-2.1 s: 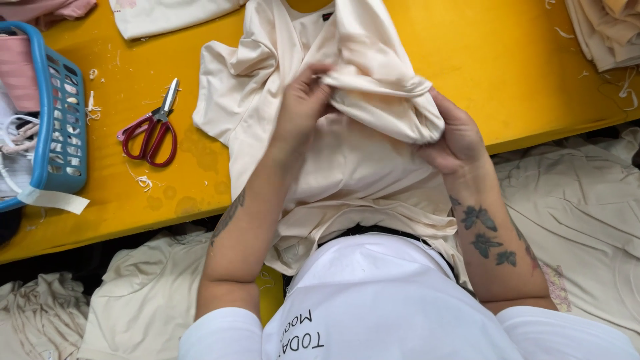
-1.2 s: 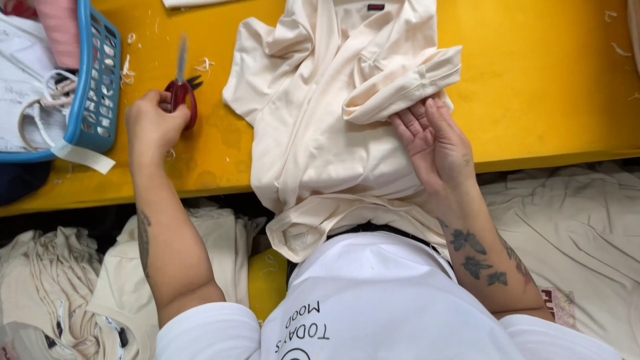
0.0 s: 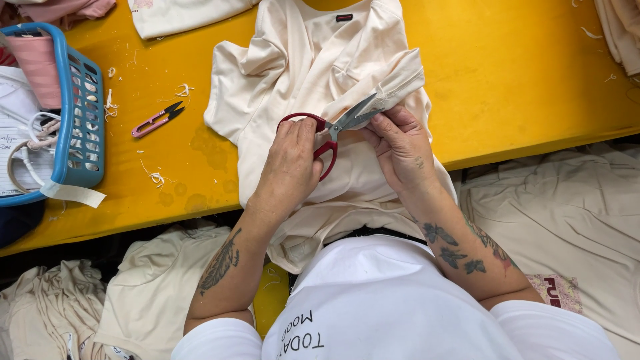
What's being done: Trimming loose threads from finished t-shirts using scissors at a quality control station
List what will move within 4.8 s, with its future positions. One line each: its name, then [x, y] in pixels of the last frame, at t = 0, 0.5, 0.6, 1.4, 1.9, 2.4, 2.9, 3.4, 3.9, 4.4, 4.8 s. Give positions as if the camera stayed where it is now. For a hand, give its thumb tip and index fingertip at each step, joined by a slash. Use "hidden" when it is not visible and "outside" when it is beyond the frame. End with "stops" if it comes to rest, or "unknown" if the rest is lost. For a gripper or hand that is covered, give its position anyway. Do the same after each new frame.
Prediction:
left hand: [311, 158]/[318, 127] [313, 156]/[320, 132] [311, 155]/[319, 135] [317, 152]/[328, 130] [310, 156]/[318, 126] [313, 158]/[325, 134] [306, 146]/[310, 111] [308, 156]/[316, 117] [313, 161]/[323, 128] [309, 163]/[321, 144] [305, 161]/[315, 128]
right hand: [374, 115]/[374, 103] [372, 115]/[373, 102] [372, 113]/[373, 101] [382, 107]/[390, 90] [382, 108]/[385, 91] [381, 107]/[384, 89] [380, 106]/[380, 86] [382, 104]/[382, 87] [380, 106]/[382, 87] [374, 107]/[379, 88] [364, 117]/[371, 98]

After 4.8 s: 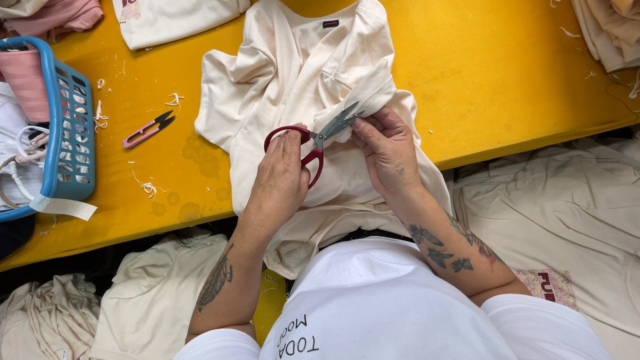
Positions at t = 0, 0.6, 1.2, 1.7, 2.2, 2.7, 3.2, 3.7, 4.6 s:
red-handled scissors: [317, 139] [313, 142] [313, 142] [315, 140] [301, 127] [294, 145] [326, 137] [314, 137] [287, 174]
left hand: [297, 167]/[306, 133] [292, 169]/[302, 141] [291, 166]/[301, 141] [293, 168]/[303, 141] [311, 148]/[308, 128] [315, 153]/[304, 143] [326, 152]/[315, 133] [320, 152]/[312, 134] [272, 194]/[278, 168]
right hand: [354, 121]/[360, 102] [344, 128]/[351, 112] [359, 114]/[364, 94] [345, 127]/[349, 109] [337, 134]/[344, 109] [327, 145]/[327, 133] [326, 180]/[325, 173] [327, 184]/[326, 167] [341, 158]/[329, 138]

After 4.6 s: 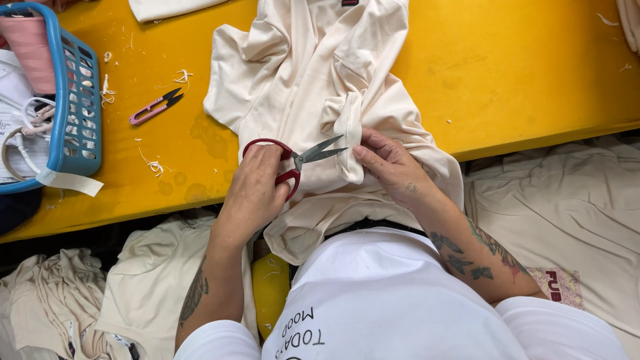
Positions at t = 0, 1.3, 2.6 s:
red-handled scissors: [296, 161] [301, 152] [303, 143]
left hand: [280, 181]/[287, 154] [283, 177]/[287, 146] [282, 166]/[290, 144]
right hand: [352, 146]/[341, 125] [345, 148]/[338, 116] [347, 159]/[338, 127]

